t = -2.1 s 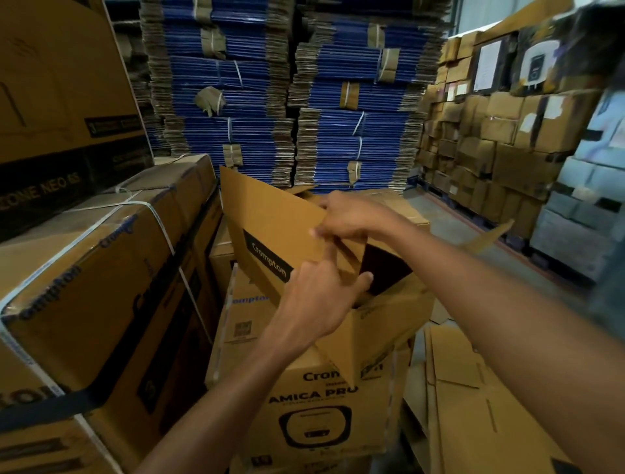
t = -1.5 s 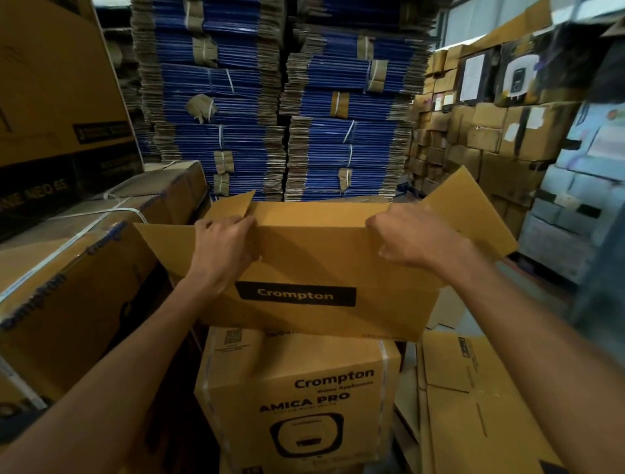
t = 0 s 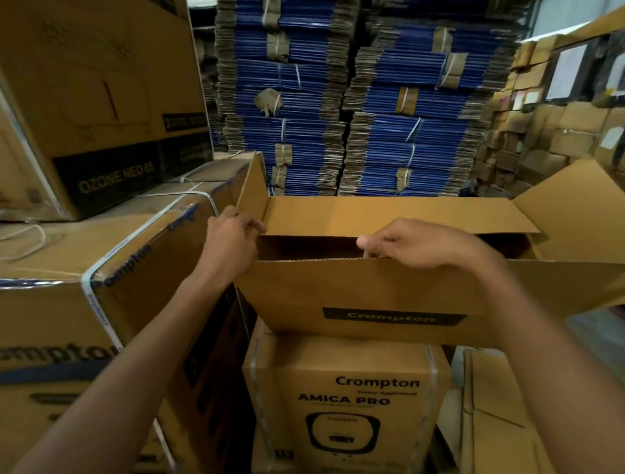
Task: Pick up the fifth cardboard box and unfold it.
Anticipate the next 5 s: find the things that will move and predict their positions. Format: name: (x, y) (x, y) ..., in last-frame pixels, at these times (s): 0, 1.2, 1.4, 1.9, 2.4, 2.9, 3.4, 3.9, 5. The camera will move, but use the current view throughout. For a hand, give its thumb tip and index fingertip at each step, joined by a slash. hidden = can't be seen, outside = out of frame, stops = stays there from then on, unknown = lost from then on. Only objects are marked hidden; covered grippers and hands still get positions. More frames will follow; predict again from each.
Crompton ceiling fan cardboard box: (395, 269) (382, 246) (386, 251) (386, 253) (392, 254) (383, 252) (390, 228) (382, 270) (366, 266)
left hand: (249, 234)/(265, 228) (244, 260)/(255, 207) (256, 244)/(256, 203) (245, 204)/(247, 193) (259, 275)/(268, 275) (295, 319)/(278, 293) (287, 239)/(267, 229) (294, 288)/(276, 276) (281, 253)/(262, 245)
right hand: (352, 246)/(359, 264) (378, 177)/(381, 146) (382, 188)/(373, 157) (459, 205)/(455, 199) (549, 304)/(580, 283) (478, 318)/(508, 306) (511, 239)/(542, 226) (503, 278)/(513, 283) (379, 273)/(387, 265)

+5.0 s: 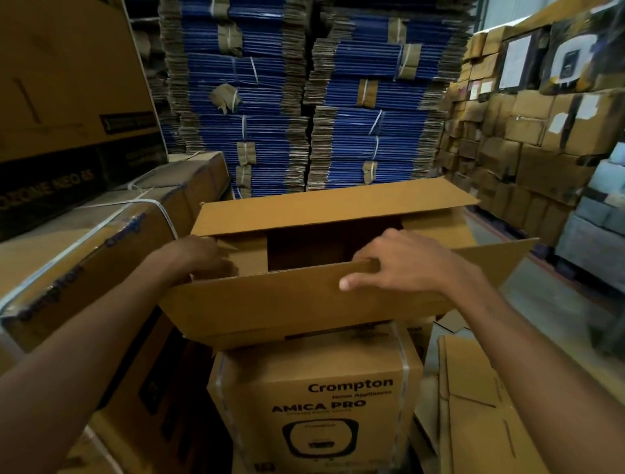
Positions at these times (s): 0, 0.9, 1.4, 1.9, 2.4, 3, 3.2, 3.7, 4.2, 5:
Crompton ceiling fan cardboard box: (327, 269) (336, 248) (331, 242) (329, 243) (324, 245) (321, 245) (324, 246) (328, 239) (319, 245) (294, 210)
left hand: (237, 262)/(217, 254) (286, 248)/(242, 185) (237, 215)/(230, 166) (192, 246)/(184, 245) (195, 244)/(189, 261) (194, 244)/(189, 257) (194, 245)/(189, 258) (229, 237)/(226, 253) (349, 220)/(350, 224) (255, 197)/(238, 188)
right hand: (335, 279)/(348, 267) (335, 291)/(345, 262) (336, 284)/(345, 255) (326, 285)/(342, 271) (403, 266)/(410, 262) (457, 201)/(479, 212) (338, 264)/(351, 243) (362, 204)/(372, 228) (355, 171)/(361, 162) (288, 305)/(278, 312)

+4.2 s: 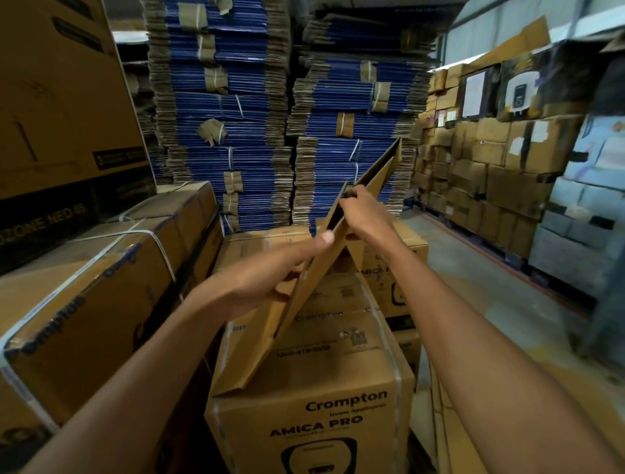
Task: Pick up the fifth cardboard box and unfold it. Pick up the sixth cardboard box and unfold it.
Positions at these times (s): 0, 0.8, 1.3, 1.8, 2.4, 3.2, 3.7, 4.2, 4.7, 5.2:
Crompton ceiling fan cardboard box: (312, 264) (286, 231) (330, 297) (324, 309) (334, 318) (500, 362) outside outside outside outside
left hand: (339, 239)/(339, 243) (251, 223)/(235, 216) (289, 335)/(269, 346) (287, 351)/(276, 351) (284, 370)/(280, 362) (469, 456)/(443, 426) outside outside outside outside
right hand: (340, 196)/(345, 189) (286, 322)/(276, 330) (389, 335)/(389, 338) (397, 342)/(399, 345) (410, 358)/(409, 359) outside outside outside outside outside

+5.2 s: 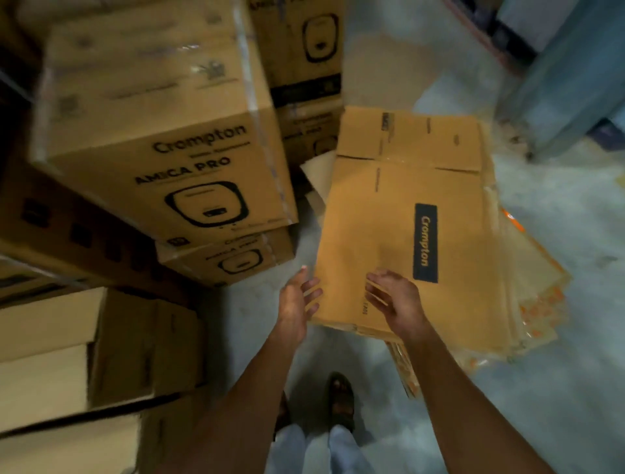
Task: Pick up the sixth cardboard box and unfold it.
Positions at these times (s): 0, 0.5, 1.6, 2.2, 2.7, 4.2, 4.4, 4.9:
Crompton ceiling fan cardboard box: (88, 352) (88, 352) (72, 346) outside outside (185, 48) (198, 43) (188, 21)
left hand: (305, 269)/(311, 272) (27, 414)/(47, 401) (31, 399)/(35, 425) outside unknown
right hand: (371, 276)/(373, 272) (120, 313)/(109, 310) (40, 318)/(68, 292) outside unknown

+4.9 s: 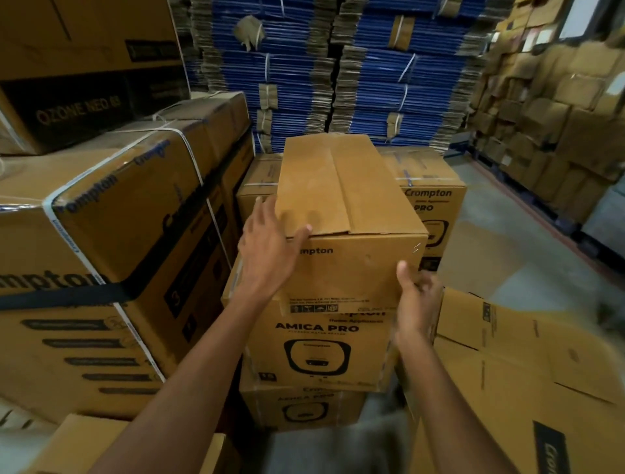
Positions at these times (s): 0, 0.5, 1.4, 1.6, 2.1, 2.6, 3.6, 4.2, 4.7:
Crompton ceiling fan cardboard box: (342, 215) (338, 212) (339, 175) (333, 199) (330, 216) (327, 213) (335, 213) (332, 214) (327, 216)
left hand: (312, 223)/(275, 193) (367, 261)/(355, 210) (335, 214)/(300, 189) (342, 252)/(310, 238) (334, 304)/(336, 306) (322, 209)/(324, 202) (370, 223)/(351, 212) (373, 219)/(349, 168) (369, 214)/(360, 171)
right hand: (399, 260)/(413, 269) (349, 287)/(358, 299) (375, 184)/(409, 133) (342, 204)/(342, 147) (333, 270)/(321, 226) (325, 219)/(325, 207) (349, 190)/(345, 192) (391, 156)/(370, 162) (400, 195)/(401, 203)

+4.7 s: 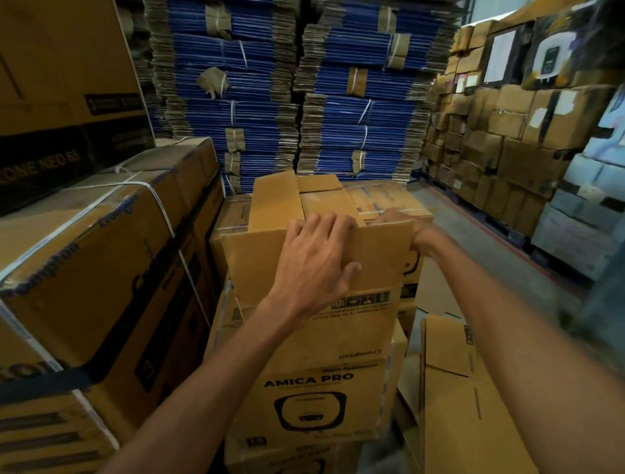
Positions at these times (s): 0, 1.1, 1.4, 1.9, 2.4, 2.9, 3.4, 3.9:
Crompton ceiling fan cardboard box: (317, 269) (317, 276) (310, 274) (302, 260) (326, 263) (347, 277) (355, 277) (353, 277)
left hand: (361, 266)/(350, 225) (345, 291)/(328, 287) (248, 223)/(250, 222) (234, 279)/(212, 268) (295, 304)/(264, 287) (314, 289)/(307, 258) (348, 294)/(325, 283) (238, 249)/(199, 228)
right hand: (385, 240)/(388, 249) (348, 288)/(338, 272) (350, 289)/(341, 272) (358, 288)/(341, 270) (310, 304)/(327, 291) (429, 312)/(424, 299) (363, 300)/(364, 280) (372, 311)/(368, 296)

